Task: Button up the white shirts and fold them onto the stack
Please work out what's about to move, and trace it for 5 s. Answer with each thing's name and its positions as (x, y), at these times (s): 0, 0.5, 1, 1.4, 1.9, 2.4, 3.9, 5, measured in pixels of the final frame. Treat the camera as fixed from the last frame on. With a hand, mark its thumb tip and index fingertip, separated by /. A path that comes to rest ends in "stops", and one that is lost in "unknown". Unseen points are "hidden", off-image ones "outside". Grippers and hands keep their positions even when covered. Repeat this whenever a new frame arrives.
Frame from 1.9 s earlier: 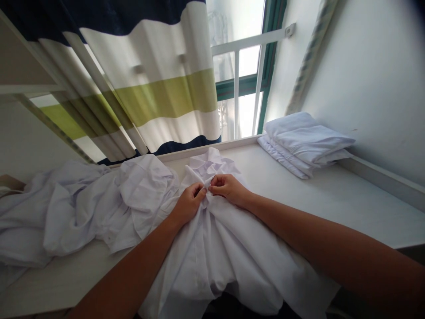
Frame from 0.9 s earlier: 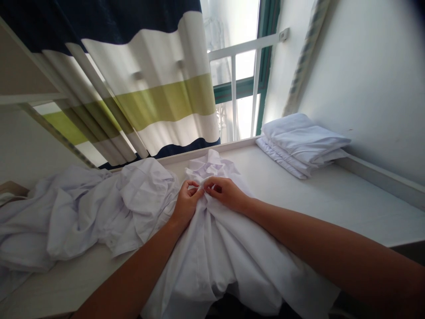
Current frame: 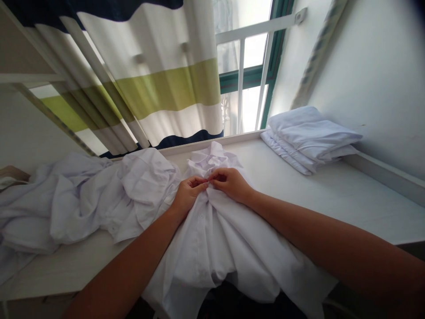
left hand: (210, 184)/(207, 183) (209, 184)/(207, 182) (209, 185)/(208, 183) (210, 186)/(207, 184) (210, 187)/(207, 186) (210, 186)/(202, 182) (210, 183)/(203, 175) (206, 181)/(200, 175)
right hand: (213, 183)/(209, 182) (212, 182)/(207, 180) (212, 185)/(212, 182) (212, 184)/(212, 182) (212, 186)/(213, 179) (212, 185)/(215, 178) (213, 182)/(213, 180) (208, 183)/(217, 187)

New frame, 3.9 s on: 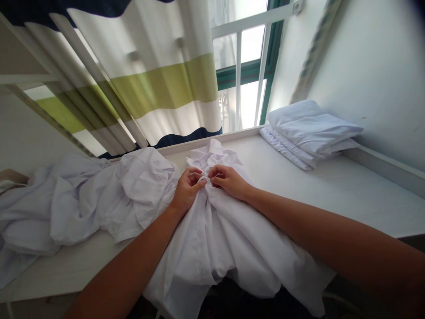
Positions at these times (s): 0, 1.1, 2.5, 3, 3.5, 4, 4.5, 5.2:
white button-up shirt: (219, 229) (218, 229) (218, 228) (215, 229) (219, 236) (209, 236) (209, 224) (214, 228)
left hand: (208, 181)/(201, 173) (204, 179)/(198, 173) (196, 217)/(194, 214) (188, 204)/(186, 205) (193, 221)/(192, 220) (176, 182)/(174, 184) (204, 179)/(201, 181) (205, 180)/(203, 185)
right hand: (211, 180)/(211, 178) (206, 181)/(216, 184) (218, 188)/(224, 189) (210, 179)/(216, 183) (231, 207)/(230, 205) (213, 178)/(217, 183) (203, 173)/(206, 176) (209, 177)/(208, 179)

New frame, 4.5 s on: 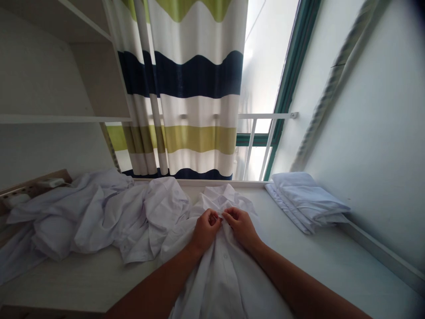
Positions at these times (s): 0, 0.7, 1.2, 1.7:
right hand: (223, 212)/(223, 216) (226, 217)/(224, 218) (228, 219)/(221, 218) (225, 221)/(222, 218)

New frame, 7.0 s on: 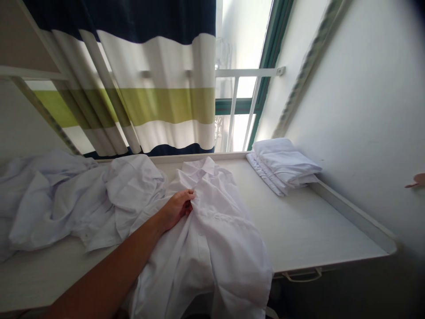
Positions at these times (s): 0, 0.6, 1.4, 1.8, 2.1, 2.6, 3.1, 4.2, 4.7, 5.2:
white button-up shirt: (207, 239) (203, 240) (198, 242) stops

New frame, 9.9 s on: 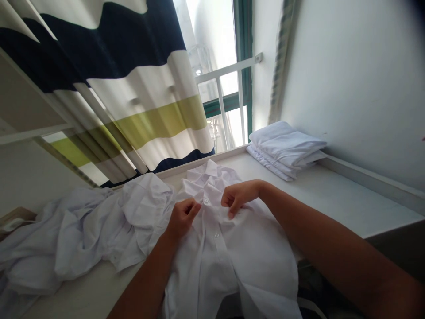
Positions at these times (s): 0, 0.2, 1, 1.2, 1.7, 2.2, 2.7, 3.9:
left hand: (202, 204)/(194, 216) (216, 227)/(204, 236) (182, 191)/(182, 197) (194, 196)/(191, 204) (204, 203)/(200, 205) (205, 205)/(202, 206) (200, 200)/(199, 201) (201, 202)/(200, 207)
right hand: (229, 219)/(234, 211) (217, 203)/(223, 199) (213, 205)/(222, 199) (208, 203)/(216, 202) (212, 182)/(220, 186) (205, 203)/(204, 202) (206, 200)/(204, 199) (209, 201)/(202, 201)

